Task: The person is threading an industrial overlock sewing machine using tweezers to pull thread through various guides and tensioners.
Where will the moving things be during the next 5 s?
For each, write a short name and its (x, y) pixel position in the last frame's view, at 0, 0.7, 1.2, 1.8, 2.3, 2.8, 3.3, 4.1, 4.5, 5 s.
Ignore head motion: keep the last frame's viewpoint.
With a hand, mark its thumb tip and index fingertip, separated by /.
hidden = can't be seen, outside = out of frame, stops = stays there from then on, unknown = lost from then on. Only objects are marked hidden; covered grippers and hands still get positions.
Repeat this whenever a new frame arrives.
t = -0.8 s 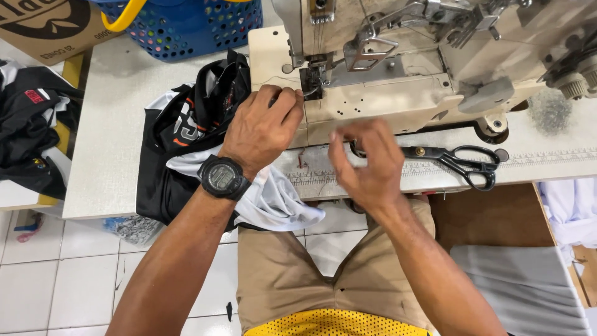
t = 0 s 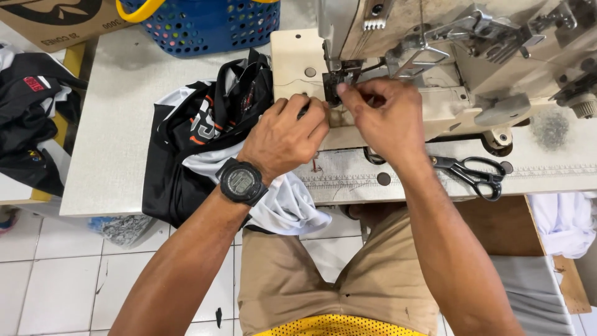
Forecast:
curved metal tweezers: (304, 109) (330, 100) (333, 97) (329, 96) stops
thin white sewing thread: (338, 88) (348, 99) stops
left hand: (324, 114)/(324, 112) (321, 108)/(320, 109) (323, 101)/(321, 106) (309, 103)/(319, 96) stops
right hand: (335, 93)/(345, 98) (359, 105)/(360, 103) (359, 104)/(363, 100) (357, 104)/(360, 103) (358, 103)/(361, 103) (356, 104)/(359, 104) stops

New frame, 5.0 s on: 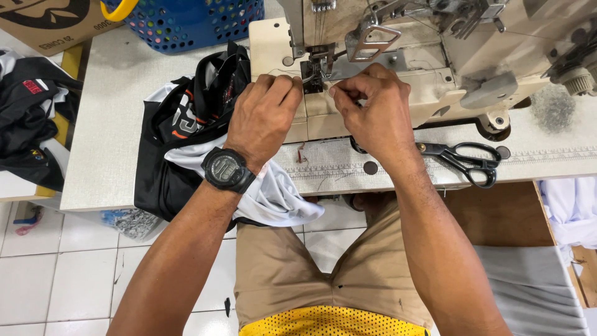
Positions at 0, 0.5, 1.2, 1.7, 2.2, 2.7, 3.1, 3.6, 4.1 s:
curved metal tweezers: (305, 81) (302, 81) (283, 84) (287, 87) (286, 82) (266, 61) (256, 67) (275, 83) (283, 75)
thin white sewing thread: (326, 86) (326, 85) (327, 85) (327, 87) (326, 86) (297, 69) (288, 72) (296, 72) (295, 77)
left hand: (290, 91)/(296, 81) (288, 90)/(296, 83) (297, 77)/(288, 88) (303, 80)/(293, 88) (300, 75)/(292, 83) (268, 62)/(265, 71) (256, 68)/(253, 73) (288, 90)/(289, 77) (292, 85)/(287, 72)

